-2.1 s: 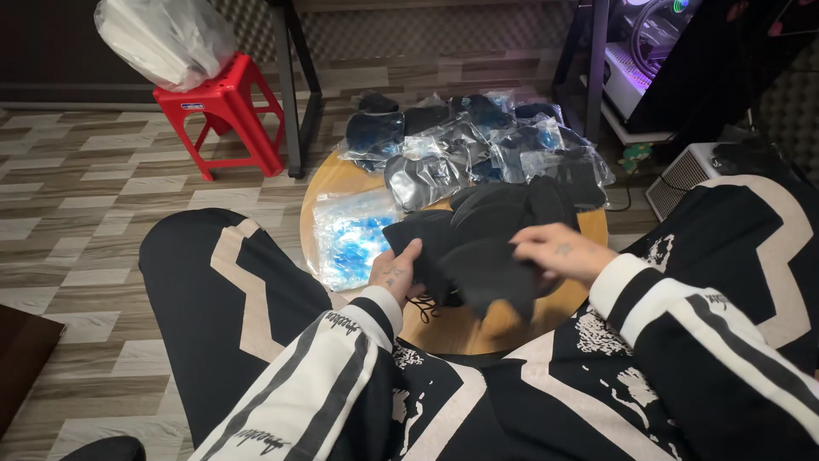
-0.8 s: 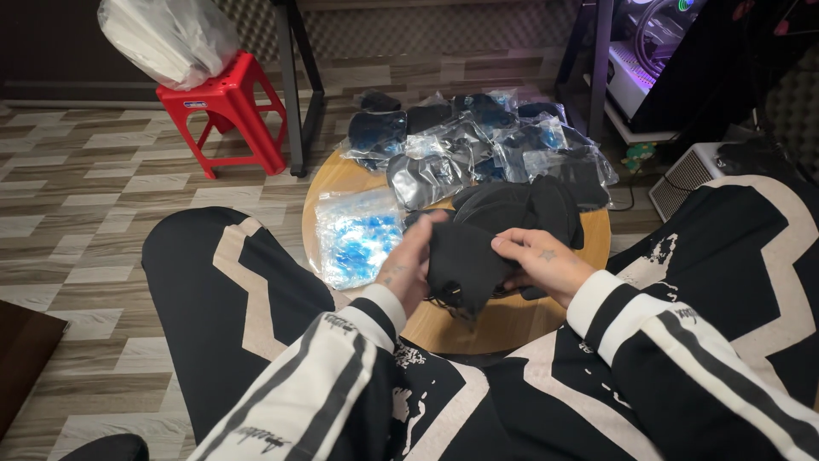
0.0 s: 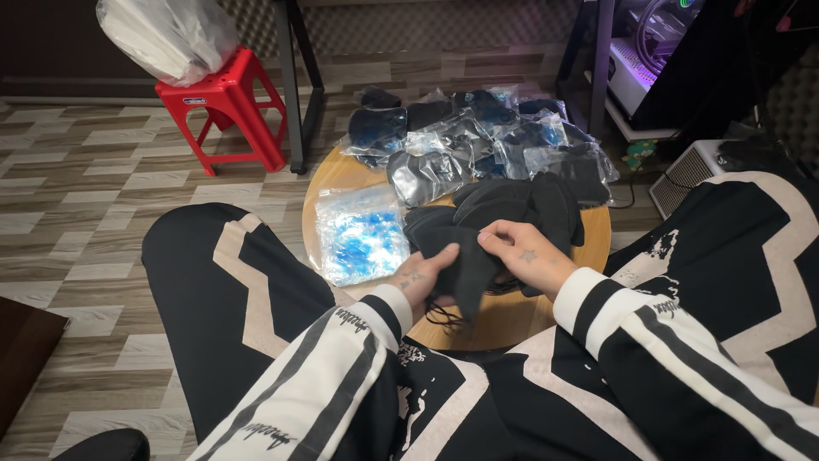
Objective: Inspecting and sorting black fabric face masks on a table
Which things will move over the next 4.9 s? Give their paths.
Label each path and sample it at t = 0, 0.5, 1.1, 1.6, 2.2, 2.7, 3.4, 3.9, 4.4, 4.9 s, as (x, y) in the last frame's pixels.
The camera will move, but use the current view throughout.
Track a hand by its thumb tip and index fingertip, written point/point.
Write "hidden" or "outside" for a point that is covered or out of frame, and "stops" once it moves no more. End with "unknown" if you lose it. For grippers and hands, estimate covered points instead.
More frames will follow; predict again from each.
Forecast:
stack of black fabric masks: (463, 266) (435, 258) (434, 259) (429, 254) (445, 270) (459, 269) (466, 269) (470, 271) (472, 275) (441, 263)
black fabric mask: hidden (496, 230) (493, 236) (519, 244) (458, 254) hidden hidden hidden hidden hidden
left hand: (465, 238)/(454, 249) (430, 243)/(419, 258) (430, 242)/(419, 257) (416, 238)/(406, 252) (452, 255)/(438, 253) (440, 223)/(434, 249) (428, 213)/(450, 216) (432, 217)/(455, 222) (465, 248)/(465, 255) (424, 241)/(418, 251)
right hand: (478, 237)/(473, 243) (505, 241)/(500, 230) (512, 213)/(509, 203) (550, 209)/(549, 205) (481, 247)/(487, 243) (483, 245)/(487, 242) (485, 234)/(473, 248) (470, 234)/(461, 253) (469, 232)/(468, 249) (503, 244)/(499, 238)

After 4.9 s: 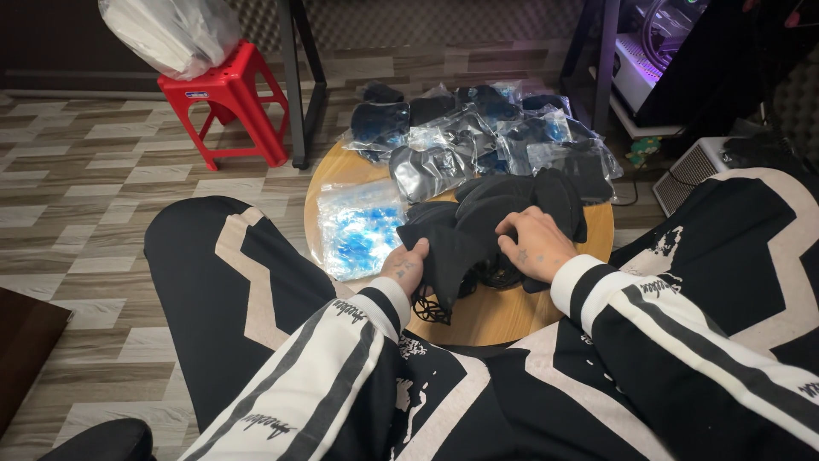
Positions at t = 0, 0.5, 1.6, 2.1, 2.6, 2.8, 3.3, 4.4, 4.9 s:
stack of black fabric masks: (443, 259) (444, 257) (429, 251) (446, 261) (459, 261) (461, 259) (466, 254) (440, 255) (439, 254)
black fabric mask: (494, 225) (494, 225) (520, 234) (456, 246) hidden hidden hidden hidden hidden
left hand: (426, 237)/(419, 247) (425, 238)/(418, 247) (409, 236)/(402, 246) (450, 227)/(449, 232) (439, 212)/(437, 238) (446, 208)/(438, 234) (421, 202)/(449, 203) (431, 237)/(422, 253) (430, 236)/(422, 251)
right hand: (505, 240)/(501, 234) (499, 247)/(497, 234) (546, 197)/(545, 196) (485, 231)/(492, 227) (489, 229)/(492, 224) (486, 229)/(481, 239) (482, 219)/(469, 234) (503, 244)/(498, 239) (512, 223)/(515, 220)

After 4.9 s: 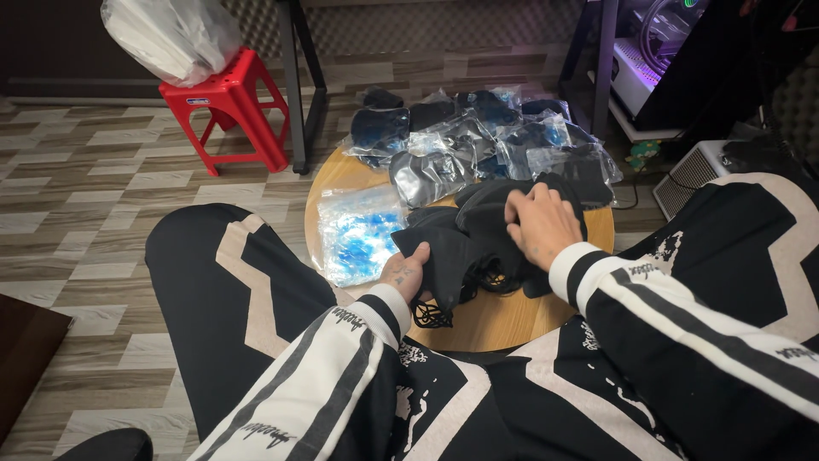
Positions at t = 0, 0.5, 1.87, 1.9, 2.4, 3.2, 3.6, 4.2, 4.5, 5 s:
stack of black fabric masks: (439, 259) (434, 256) (456, 261) (456, 261) (459, 254) (441, 260) (442, 259) (441, 258) (440, 259) (429, 256)
black fabric mask: (496, 228) (517, 233) (461, 245) (461, 245) hidden hidden hidden hidden hidden hidden
black fabric mask: hidden hidden hidden hidden hidden hidden (496, 224) (497, 232) (500, 234) (511, 239)
left hand: (430, 240)/(422, 256) (421, 240)/(414, 255) (458, 206)/(443, 241) (460, 205)/(444, 240) (413, 201)/(446, 201) (427, 239)/(415, 258) (423, 236)/(417, 255) (420, 241)/(412, 257) (421, 240)/(411, 257) (408, 238)/(400, 253)
right hand: (511, 228)/(514, 225) (538, 204)/(533, 199) (478, 227)/(479, 223) (479, 227)/(479, 227) (482, 221)/(470, 237) (497, 242)/(496, 240) (501, 246)/(499, 242) (523, 221)/(527, 206) (532, 207)/(529, 204) (526, 210)/(530, 208)

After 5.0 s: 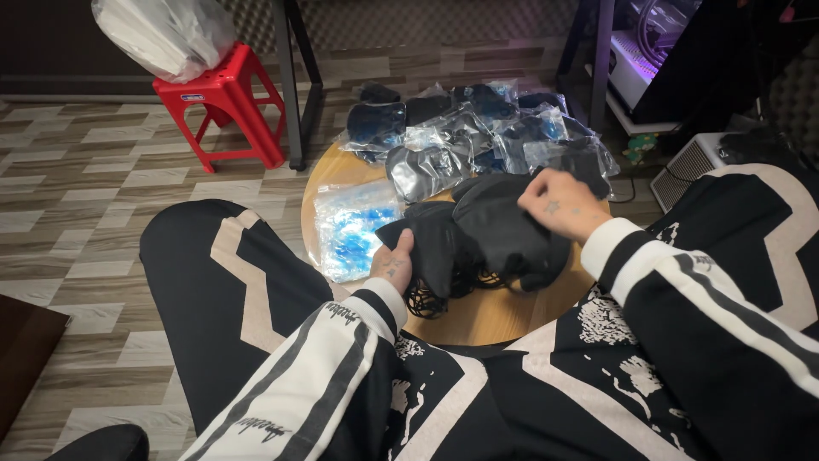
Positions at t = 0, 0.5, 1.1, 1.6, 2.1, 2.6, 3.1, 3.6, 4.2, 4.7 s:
stack of black fabric masks: (425, 251) (440, 257) (453, 255) (452, 247) (452, 248) (438, 252) (439, 251) (438, 251) (426, 249) (442, 260)
black fabric mask: (507, 233) (447, 244) hidden hidden hidden hidden hidden hidden hidden hidden
black fabric mask: hidden hidden hidden hidden hidden hidden (492, 217) (494, 224) (508, 233) (451, 247)
left hand: (404, 232)/(396, 248) (450, 219)/(433, 230) (442, 198)/(436, 230) (403, 196)/(431, 194) (404, 190)/(440, 197) (416, 237)/(415, 249) (422, 234)/(416, 246) (423, 233)/(415, 246) (404, 236)/(398, 247) (447, 224)/(441, 234)
right hand: (522, 203)/(526, 202) (472, 229)/(477, 224) (481, 223)/(481, 223) (475, 219)/(466, 233) (475, 218)/(467, 232) (492, 232)/(492, 229) (496, 244)/(494, 232) (516, 209)/(520, 198) (526, 197)/(524, 198) (481, 227)/(485, 218)

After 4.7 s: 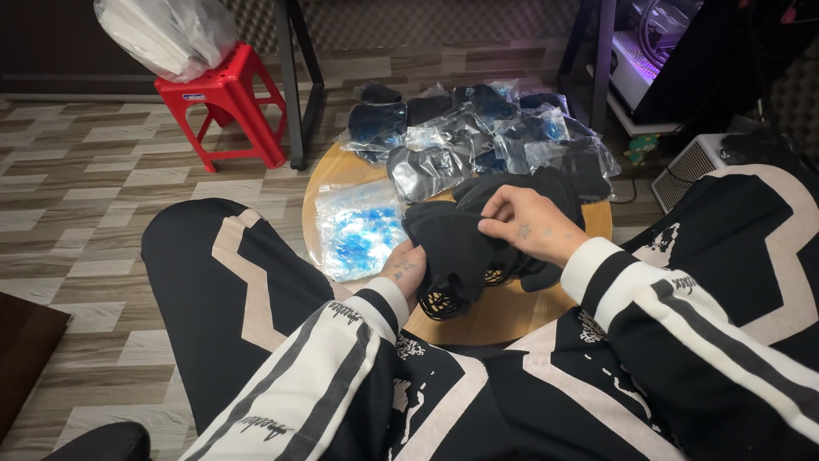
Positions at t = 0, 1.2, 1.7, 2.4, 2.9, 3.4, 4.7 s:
stack of black fabric masks: (444, 259) (457, 248) (459, 252) (458, 253) (440, 250) (439, 251) (432, 264)
black fabric mask: hidden hidden hidden hidden (491, 217) (492, 222) (450, 246)
left hand: (449, 222)/(443, 232) (409, 200)/(437, 197) (411, 199)/(439, 202) (446, 213)/(453, 228) (416, 232)/(411, 243) (419, 228)/(410, 241) (431, 221)/(432, 231)
right hand: (483, 225)/(487, 217) (472, 220)/(460, 237) (475, 223)/(464, 240) (474, 219)/(469, 232) (501, 230)/(500, 224) (505, 233)/(508, 220) (476, 217)/(467, 213)

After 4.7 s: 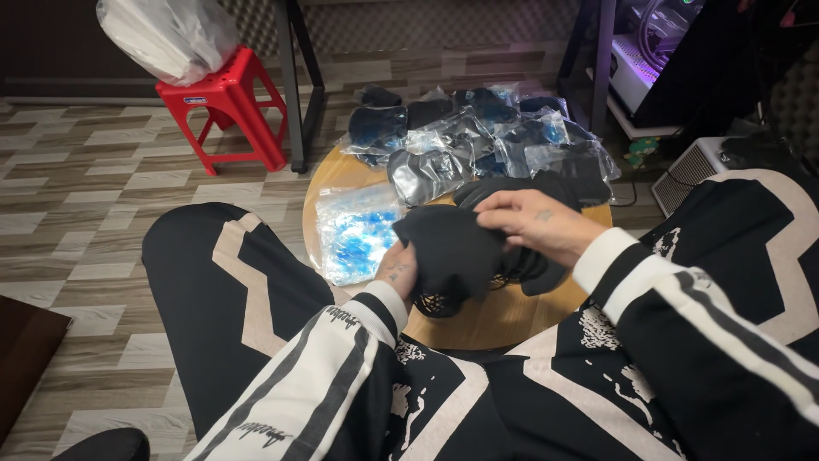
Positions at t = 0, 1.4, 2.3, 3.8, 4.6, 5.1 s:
stack of black fabric masks: (433, 266) (453, 250) (437, 250) (435, 266) (453, 263) (458, 261)
black fabric mask: hidden hidden (491, 219) (448, 251) (458, 251) hidden
left hand: (431, 223)/(432, 233) (405, 199)/(434, 194) (416, 230)/(410, 251) (431, 223)/(422, 232) (422, 192)/(425, 232) (435, 211)/(434, 233)
right hand: (476, 220)/(468, 216) (475, 219)/(466, 236) (501, 233)/(501, 227) (480, 229)/(472, 228) (488, 230)/(492, 228) (478, 233)/(475, 248)

